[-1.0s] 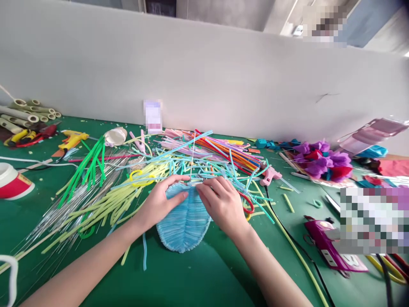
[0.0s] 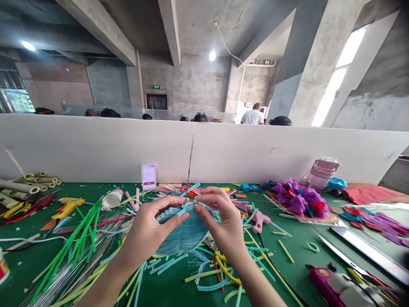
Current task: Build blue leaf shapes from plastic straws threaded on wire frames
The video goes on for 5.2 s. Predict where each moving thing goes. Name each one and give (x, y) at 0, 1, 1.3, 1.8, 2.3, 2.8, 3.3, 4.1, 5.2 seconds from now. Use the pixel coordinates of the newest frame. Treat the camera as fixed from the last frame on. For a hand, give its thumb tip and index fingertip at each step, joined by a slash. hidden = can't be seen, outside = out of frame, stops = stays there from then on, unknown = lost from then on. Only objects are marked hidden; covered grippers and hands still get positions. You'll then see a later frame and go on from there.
blue woven leaf on wire stem: (181, 230) (182, 230) (182, 234) (182, 238) (184, 236) (187, 232) (186, 238) (189, 237) (188, 240)
left hand: (187, 212)/(187, 203) (185, 209)/(185, 206) (186, 208)/(184, 205) (187, 211)/(187, 209) (189, 216)/(188, 203) (190, 217)/(189, 212) (192, 219)/(190, 217) (191, 207)/(188, 206) (190, 209)/(187, 207)
right hand: (197, 206)/(195, 200) (196, 209)/(195, 207) (200, 210)/(194, 210) (197, 210)/(196, 210) (194, 208)/(196, 209) (193, 210)/(196, 210) (193, 208)/(197, 212) (194, 207)/(197, 213) (191, 212)/(194, 211)

